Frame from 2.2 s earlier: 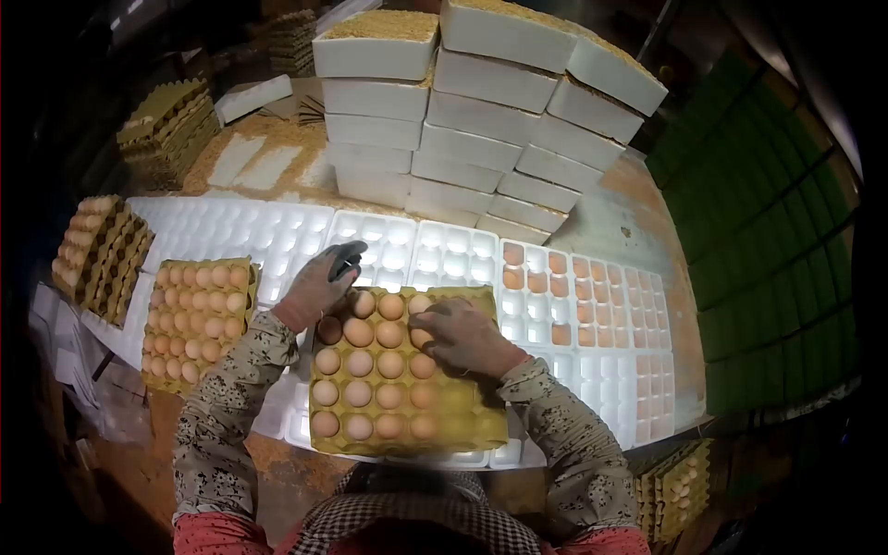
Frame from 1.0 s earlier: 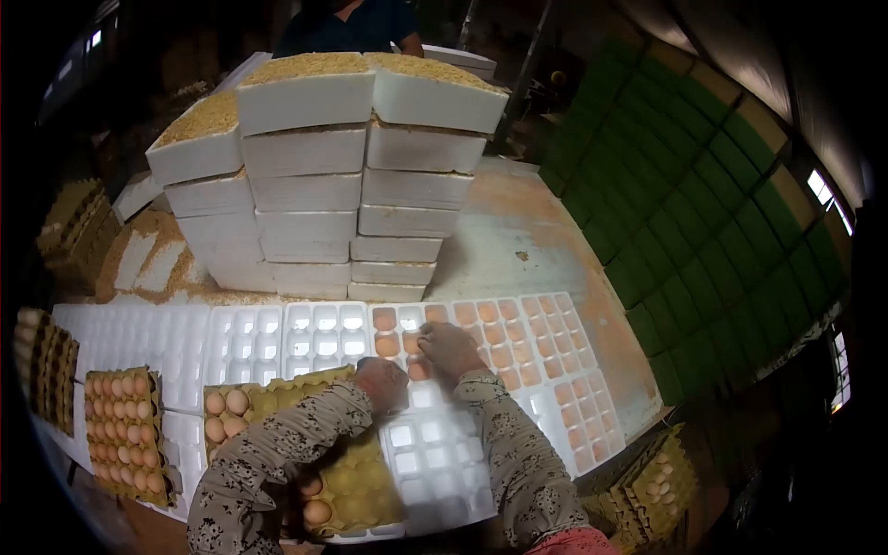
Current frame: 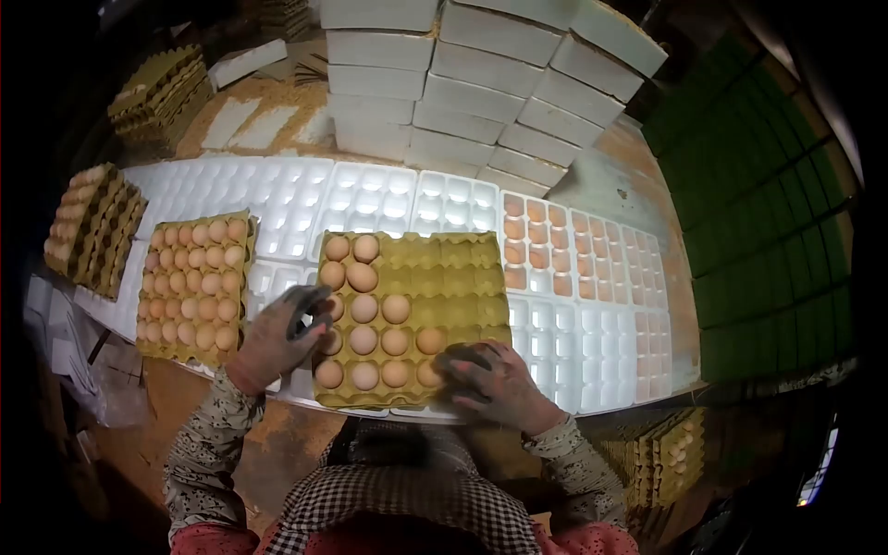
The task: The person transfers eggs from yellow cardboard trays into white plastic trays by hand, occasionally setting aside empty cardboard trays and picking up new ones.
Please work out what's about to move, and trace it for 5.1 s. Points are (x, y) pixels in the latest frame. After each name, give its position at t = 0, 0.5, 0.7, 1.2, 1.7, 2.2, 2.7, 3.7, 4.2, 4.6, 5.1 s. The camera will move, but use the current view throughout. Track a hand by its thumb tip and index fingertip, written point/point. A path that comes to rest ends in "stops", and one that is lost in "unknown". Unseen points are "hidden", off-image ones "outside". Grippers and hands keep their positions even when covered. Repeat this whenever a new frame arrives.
brown egg: (430, 340) (429, 340) (427, 311) (525, 320) (522, 316) (520, 313) (520, 313) (520, 313) (520, 313) hidden hidden
brown egg: (395, 373) (391, 370) (324, 296) (444, 299) hidden hidden hidden hidden hidden hidden hidden
brown egg: (365, 248) (365, 248) (365, 248) (365, 248) (365, 248) (365, 248) (365, 248) (365, 248) (365, 248) (438, 265) (544, 290)
left hand: (326, 329)/(327, 290) (388, 383)/(394, 352) (332, 300)/(332, 271) (439, 319)/(451, 277) (587, 325)/(589, 311) (366, 192)/(364, 171) (337, 256)/(350, 229) (494, 356)/(520, 321) (544, 385)/(547, 367) (435, 450)/(448, 409) (288, 292)/(297, 273)
right hand: (457, 396)/(449, 359) (441, 363)/(432, 320) (414, 357)/(407, 312) (525, 330)/(532, 308) (603, 291)/(601, 281) (449, 293)/(446, 261) (369, 319)/(370, 286) (554, 352)/(563, 332) (593, 321)/(595, 304) (359, 264)/(348, 225) (564, 293)/(537, 276)

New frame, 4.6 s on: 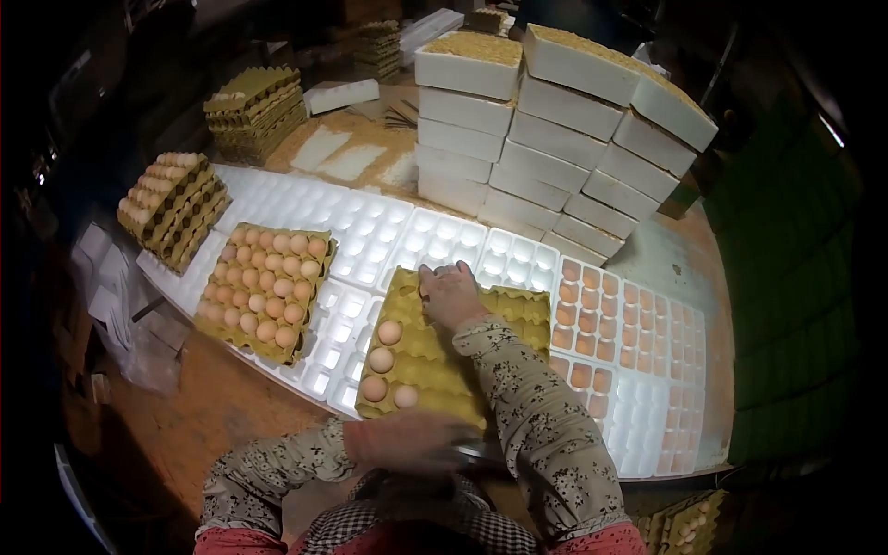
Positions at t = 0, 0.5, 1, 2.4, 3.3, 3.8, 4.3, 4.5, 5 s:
brown egg: (493, 313) (583, 348) (687, 545) hidden hidden hidden hidden hidden hidden
pale brown egg: (405, 397) (405, 397) (405, 397) (405, 397) (405, 397) (405, 397) (405, 397) (405, 397) (418, 380)
left hand: (454, 470)/(475, 437) (359, 307)/(370, 294) (532, 365)/(531, 348) (479, 530)/(507, 525) (467, 385)/(468, 380) (441, 420)/(443, 416) (372, 540)/(387, 541) (373, 493)/(396, 479) (351, 380)/(363, 355)
right hand: (424, 300)/(420, 264) (601, 353)/(579, 334) (687, 540)/(692, 543) (488, 530)/(519, 519) outside outside outside outside (390, 396)/(400, 357)

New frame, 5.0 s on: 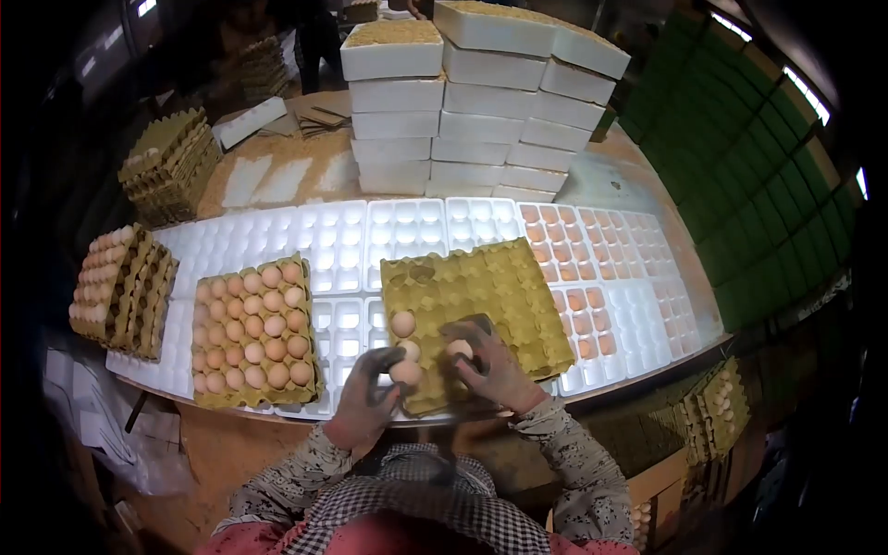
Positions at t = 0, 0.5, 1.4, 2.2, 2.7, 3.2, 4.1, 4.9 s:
yellow cardboard egg tray: (472, 319) (472, 319) (472, 319) (612, 299) (628, 318) (628, 318) hidden hidden
yellow cardboard egg tray with torn corner: hidden hidden hidden (478, 326) (477, 327) (604, 268) (618, 313) (446, 326)
pale brown egg: (459, 351) (597, 342) hidden hidden hidden hidden hidden hidden
brown egg: (404, 323) (580, 324) hidden hidden hidden hidden hidden hidden
left hand: (396, 381)/(396, 352) (401, 338)/(408, 306) (602, 376)/(613, 344) (396, 309)/(381, 287) (426, 343)/(420, 317) (570, 209)/(571, 207) (576, 325)/(578, 303) (369, 319)/(365, 313)
right hand: (441, 377)/(434, 338) (576, 346)/(590, 308) (619, 328)/(622, 310) (670, 311)/(662, 287) (532, 305)/(524, 304) (631, 337)/(634, 314) (665, 312)/(660, 307) (517, 320)/(516, 300)

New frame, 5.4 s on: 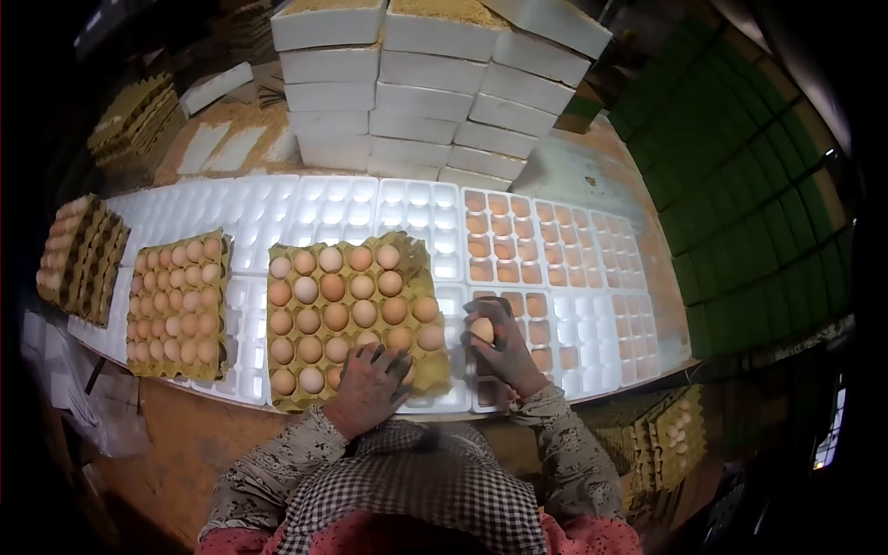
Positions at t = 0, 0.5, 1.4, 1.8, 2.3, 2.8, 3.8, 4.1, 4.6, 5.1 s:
brown egg: hidden hidden (393, 319) (393, 319) (393, 319) (393, 319) (393, 319) (393, 319) (393, 319) (382, 291)
left hand: (405, 389)/(405, 356) (401, 359)/(402, 332) (590, 315)/(589, 293) (372, 237)/(363, 215) (349, 238)/(348, 225) (360, 289)/(363, 279) (558, 330)/(553, 309) (592, 389)/(600, 373) (566, 383)/(574, 354) (333, 331)/(335, 304)
right hand: (454, 352)/(458, 318) (429, 327)/(419, 291) (597, 304)/(599, 295) (434, 266)/(428, 242) (406, 242)/(401, 228) (400, 288)/(392, 259) (599, 353)/(607, 332) (612, 322)/(619, 311) (591, 320)/(589, 309) (369, 316)/(361, 284)

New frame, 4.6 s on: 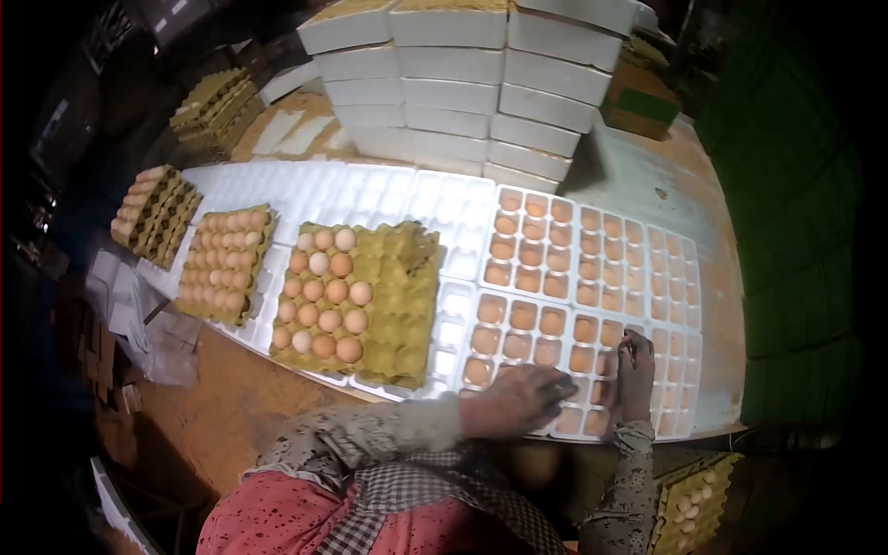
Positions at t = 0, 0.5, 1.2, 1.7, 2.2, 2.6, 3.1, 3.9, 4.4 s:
brown egg: (361, 293) (367, 273) (425, 330) (532, 412) hidden hidden hidden hidden hidden
brown egg: (355, 321) (355, 321) (395, 345) (526, 390) hidden hidden hidden hidden hidden
pale brown egg: (319, 262) (319, 262) (319, 262) (319, 262) (319, 262) (319, 262) (327, 237) (343, 195) hidden
left hand: (544, 416)/(563, 386) (329, 303)/(336, 279) (316, 328)/(326, 312) (415, 357)/(437, 329) (470, 339)/(467, 322) (291, 250)/(293, 234) (319, 275)/(324, 252) (333, 203)/(344, 180) (423, 164)/(428, 155)
right hand: (610, 352)/(612, 338) (350, 293)/(353, 264) (400, 369)/(414, 328) (514, 409)/(537, 372) (496, 322)/(495, 310) (417, 278)/(418, 255) (337, 247)/(341, 216) (433, 204)/(451, 190) (455, 189)/(463, 174)

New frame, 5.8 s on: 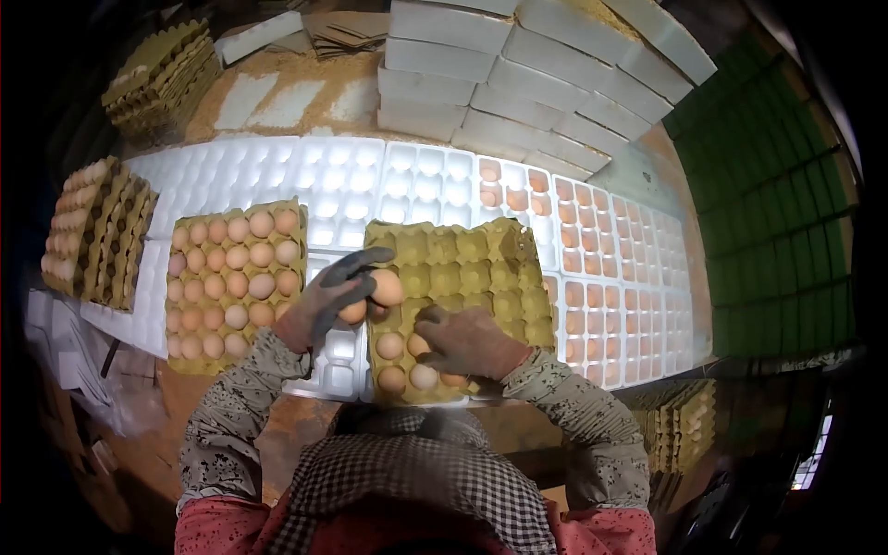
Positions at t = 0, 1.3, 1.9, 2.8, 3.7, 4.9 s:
yellow cardboard egg tray with torn corner: (458, 308) (458, 308) (458, 308) (458, 308) (543, 313) (496, 323)
brown egg: (454, 376) (454, 376) (454, 376) (393, 382) hidden hidden
left hand: (378, 297)/(387, 262) (522, 209)/(522, 194) (482, 207)/(474, 193) (390, 387)/(393, 353) (381, 171)/(385, 158) (193, 328)/(195, 295)
right hand: (431, 352)/(427, 321) (520, 176)/(521, 167) (595, 257)/(592, 239) (450, 188)/(454, 165) (628, 320)/(625, 311) (280, 370)/(263, 341)

